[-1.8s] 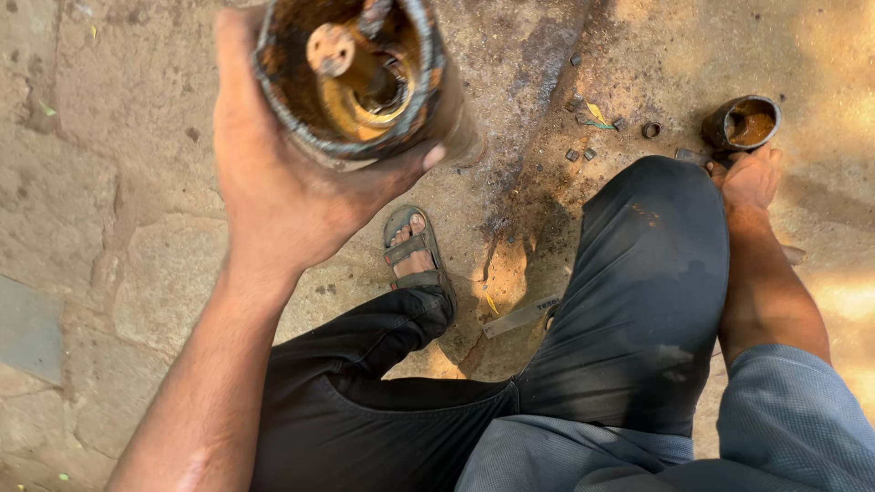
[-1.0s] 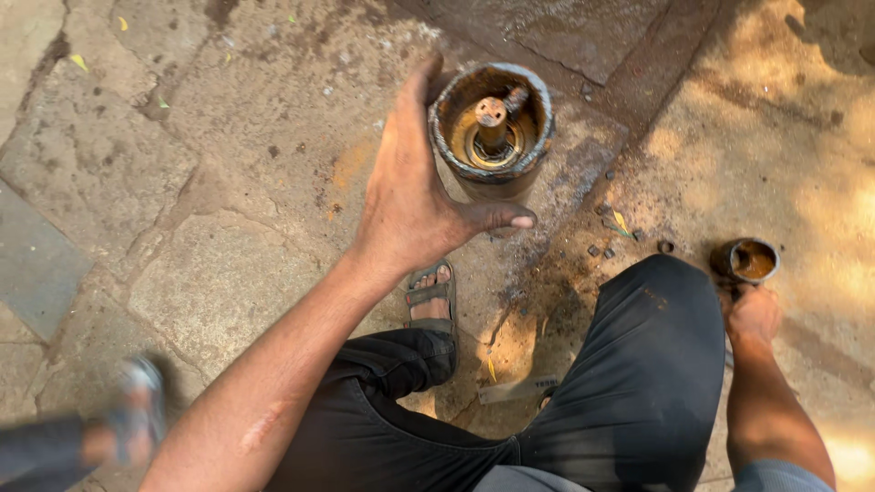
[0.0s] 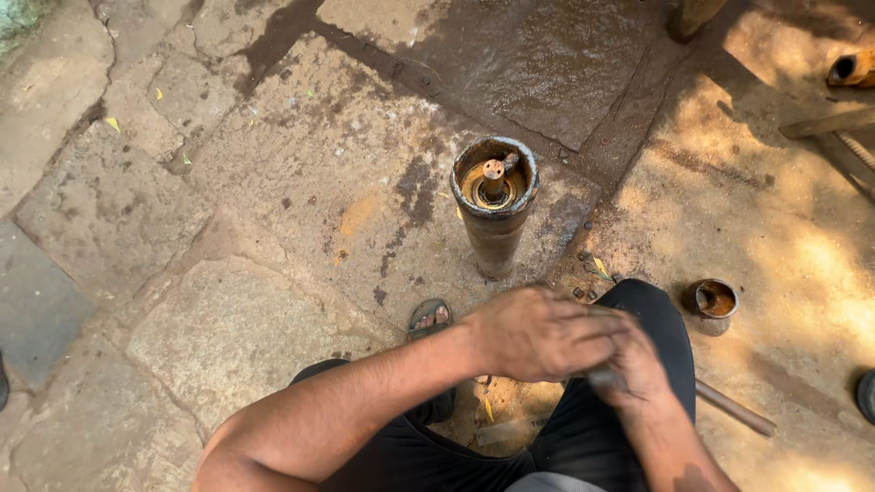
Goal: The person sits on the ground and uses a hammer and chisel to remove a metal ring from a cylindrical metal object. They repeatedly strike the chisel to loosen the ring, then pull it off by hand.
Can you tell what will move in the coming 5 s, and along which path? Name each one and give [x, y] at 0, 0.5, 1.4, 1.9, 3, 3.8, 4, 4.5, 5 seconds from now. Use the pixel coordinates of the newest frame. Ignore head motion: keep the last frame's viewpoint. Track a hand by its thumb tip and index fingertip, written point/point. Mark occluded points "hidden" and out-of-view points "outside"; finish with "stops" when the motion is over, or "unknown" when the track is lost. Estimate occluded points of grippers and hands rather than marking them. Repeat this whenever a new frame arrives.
long rusty steel pump cylinder: [495, 212] [495, 212] [495, 212] [495, 212] [481, 207] [415, 163] [394, 159] [417, 124] [456, 112]
flat dark steel chisel: [602, 374] [411, 214] [382, 62] [368, 84] [477, 217] [457, 184] [452, 177] [443, 161] [457, 52]
wooden-handled sledge hammer: [718, 398] [718, 398] [594, 183] [549, 158] [518, 141] [519, 142] [512, 150] [524, 161] [569, 173]
left hand: [600, 350]/[620, 337] [376, 154]/[403, 199] [332, 39]/[356, 60] [361, 65]/[388, 86] [457, 164]/[484, 187] [443, 180]/[456, 189] [444, 197]/[452, 204] [459, 144]/[452, 157] [448, 67]/[432, 42]
right hand: [609, 306]/[591, 307] [687, 310]/[686, 316] [586, 165]/[582, 184] [543, 153]/[545, 184] [496, 138]/[512, 160] [495, 148]/[503, 155] [495, 151]/[503, 162] [506, 165]/[511, 173] [558, 189]/[575, 198]

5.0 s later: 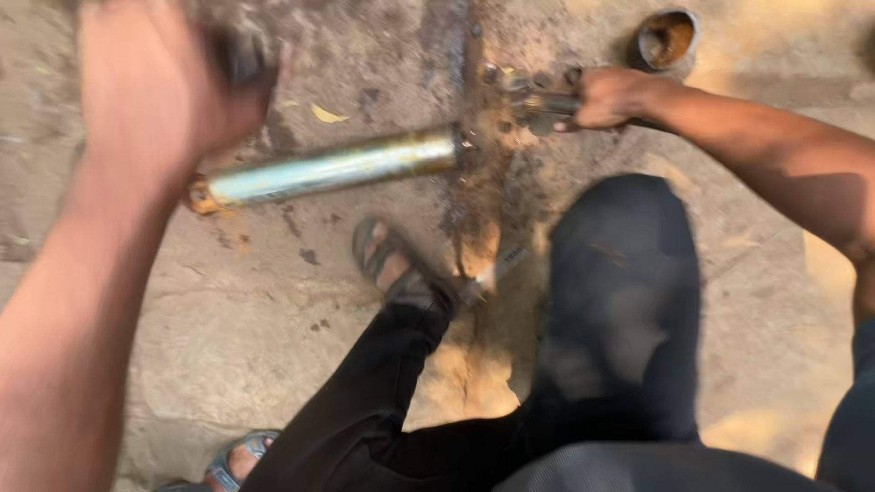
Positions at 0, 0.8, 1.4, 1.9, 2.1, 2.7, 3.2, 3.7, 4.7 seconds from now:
long rusty steel pump cylinder: [331, 167] [303, 155] [301, 152] [303, 154] [301, 155] [406, 307] [290, 178] stops
flat dark steel chisel: [243, 61] [380, 131] [393, 137] [438, 210] [454, 234] [492, 295] [402, 146] [401, 151] [399, 159]
wooden-handled sledge hammer: [567, 107] [676, 188] [676, 198] [678, 198] [679, 199] [698, 449] [679, 209] [671, 196] [668, 193]
left hand: [252, 114]/[185, 76] [398, 165]/[379, 107] [404, 163]/[383, 112] [380, 156]/[387, 109] [380, 159]/[389, 110] [483, 306]/[486, 300] [396, 177]/[402, 160] [390, 179]/[399, 142] [387, 179]/[397, 131]
right hand: [558, 129]/[591, 122] [722, 212]/[715, 195] [709, 217]/[714, 204] [712, 218]/[715, 207] [717, 221]/[717, 206] [712, 227]/[719, 212] [710, 227]/[717, 213] [705, 220]/[714, 203] [698, 219]/[710, 199]

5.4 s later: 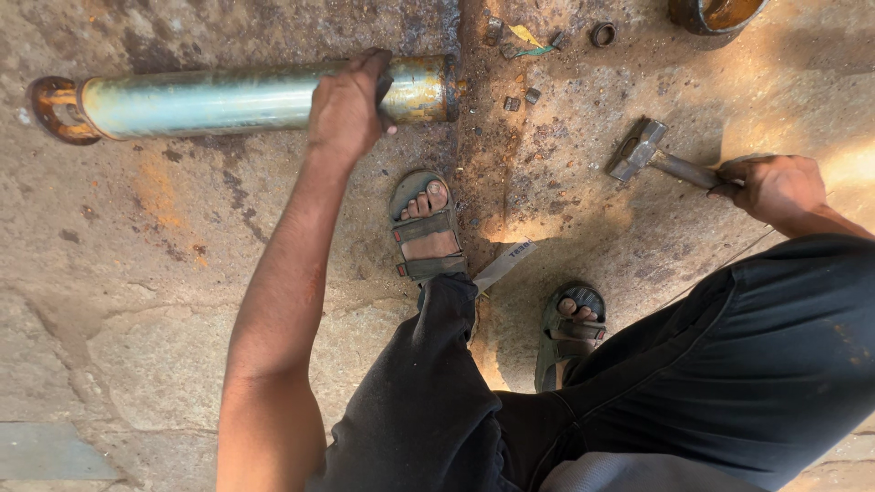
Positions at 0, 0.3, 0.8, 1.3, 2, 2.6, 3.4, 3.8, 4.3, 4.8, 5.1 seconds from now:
long rusty steel pump cylinder: [249, 101] [247, 106] [253, 111] [260, 119] [259, 110] [247, 125] stops
flat dark steel chisel: [381, 90] [387, 89] [401, 106] [405, 122] [397, 117] [433, 90] [448, 83] [462, 83] [478, 84] [491, 84] [416, 79]
wooden-handled sledge hammer: [680, 167] [675, 167] [678, 165] [681, 166] [684, 158] [704, 152] [602, 193] [552, 185] [555, 181] [598, 171] [660, 136]
left hand: [384, 118]/[382, 52] [373, 115]/[379, 53] [364, 127]/[390, 67] [374, 140]/[395, 78] [414, 137]/[393, 80] [474, 77]/[472, 89] [492, 71]/[467, 108] [498, 96]/[488, 101] [520, 107]/[505, 103] [513, 94]/[503, 100] [441, 74]/[441, 80]
right hand: [711, 197]/[721, 176] [711, 194]/[722, 175] [715, 191]/[723, 176] [720, 193]/[730, 180] [725, 190]/[732, 168] [741, 201]/[754, 183] [596, 274]/[594, 264] [572, 256]/[577, 237] [569, 250]/[576, 249] [596, 214]/[612, 239] [643, 195]/[630, 226]

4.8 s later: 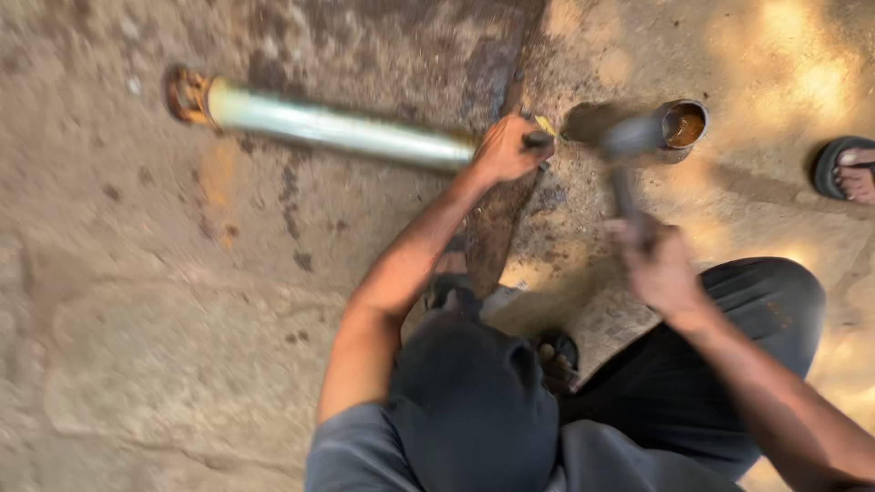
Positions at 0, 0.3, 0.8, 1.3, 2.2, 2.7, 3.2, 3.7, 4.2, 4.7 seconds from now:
long rusty steel pump cylinder: [335, 128] [335, 128] [344, 108] [347, 98] [332, 139] [332, 139] [332, 139] [332, 139] [332, 139] [330, 122]
flat dark steel chisel: [535, 141] [482, 124] [463, 137] [460, 126] [491, 128] [498, 156] [492, 165] [490, 172] [483, 188] [443, 100]
wooden-handled sledge hammer: [629, 191] [672, 171] [605, 222] [622, 231] [599, 197] [625, 182] [573, 214] [562, 203] [612, 166] [583, 214]
left hand: [550, 149]/[540, 154] [503, 123]/[499, 130] [469, 152]/[471, 123] [474, 130]/[467, 104] [504, 126]/[499, 112] [511, 162]/[514, 159] [501, 177]/[514, 170] [501, 182]/[510, 170] [496, 187]/[500, 178] [454, 115]/[455, 103]
right hand: [628, 219]/[632, 247] [661, 209]/[646, 237] [612, 226]/[599, 257] [630, 217]/[616, 253] [605, 191]/[590, 227] [613, 219]/[603, 238] [576, 251]/[580, 261] [577, 244]/[579, 255] [595, 204]/[609, 221] [584, 222]/[576, 242]

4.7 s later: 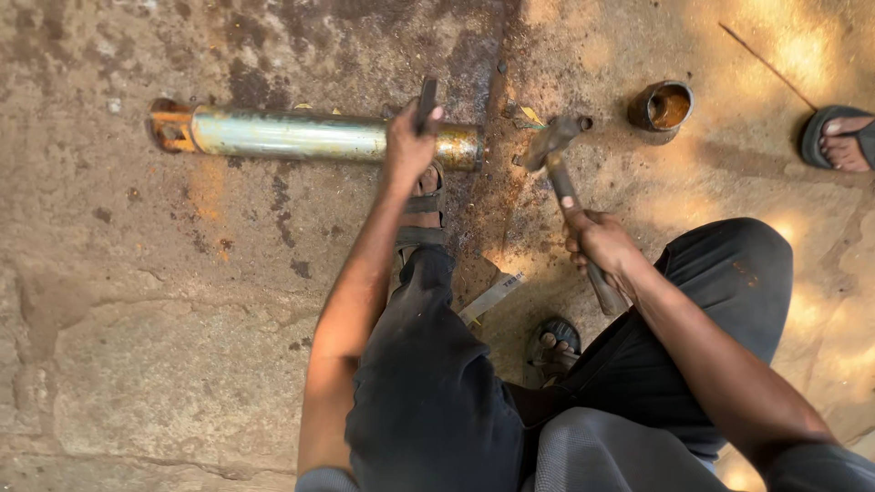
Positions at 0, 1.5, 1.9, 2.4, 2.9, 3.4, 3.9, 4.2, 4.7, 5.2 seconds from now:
long rusty steel pump cylinder: [317, 137] [328, 155] [334, 164] [338, 163] [342, 166] [341, 179] stops
flat dark steel chisel: [425, 107] [363, 137] [375, 164] [367, 141] [370, 154] [488, 131] [500, 150] [491, 175] [506, 165] [511, 163]
wooden-handled sledge hammer: [570, 205] [575, 207] [574, 214] [576, 208] [569, 201] [602, 184] [591, 195] [578, 206] [567, 208] [648, 201]
left hand: [437, 120]/[437, 109] [348, 175]/[352, 135] [375, 175]/[360, 127] [361, 175]/[356, 143] [370, 181]/[367, 137] [495, 132]/[501, 126] [503, 150]/[516, 142] [497, 170]/[515, 164] [509, 172]/[527, 149] [513, 168]/[528, 148]
right hand: [573, 213]/[567, 232] [585, 231]/[589, 239] [577, 228]/[579, 239] [588, 231]/[591, 242] [571, 225]/[593, 216] [592, 220]/[603, 221] [589, 237]/[592, 232] [581, 232]/[583, 235] [571, 234]/[579, 234] [582, 227]/[583, 233]

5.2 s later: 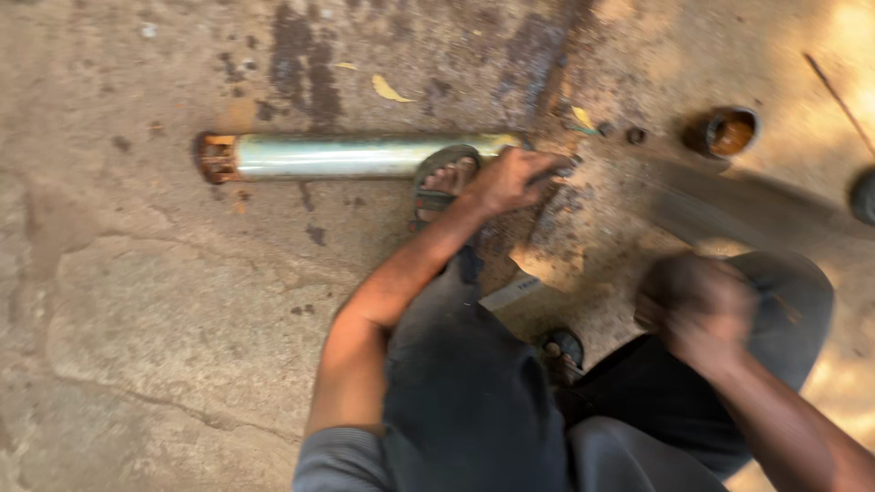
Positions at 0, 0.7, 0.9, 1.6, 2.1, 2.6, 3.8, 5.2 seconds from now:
flat dark steel chisel: [550, 171] [531, 139] [524, 151] [540, 173] [549, 184] [520, 146] [549, 183] [551, 192]
wooden-handled sledge hammer: [697, 246] [669, 203] [642, 213] [621, 221] [711, 215] [639, 207] [718, 286] [609, 253]
left hand: [551, 176]/[571, 158] [539, 140]/[549, 134] [532, 153]/[545, 146] [545, 184]/[554, 165] [562, 178]/[569, 170] [531, 150]/[544, 141] [536, 193]/[557, 161] [553, 202]/[569, 176]
right hand: [618, 260]/[616, 264] [659, 232]/[649, 243] [637, 241]/[636, 253] [620, 254]/[623, 264] [670, 226]/[673, 239] [634, 237]/[631, 246] [608, 255]/[616, 261] [601, 272]/[621, 265]

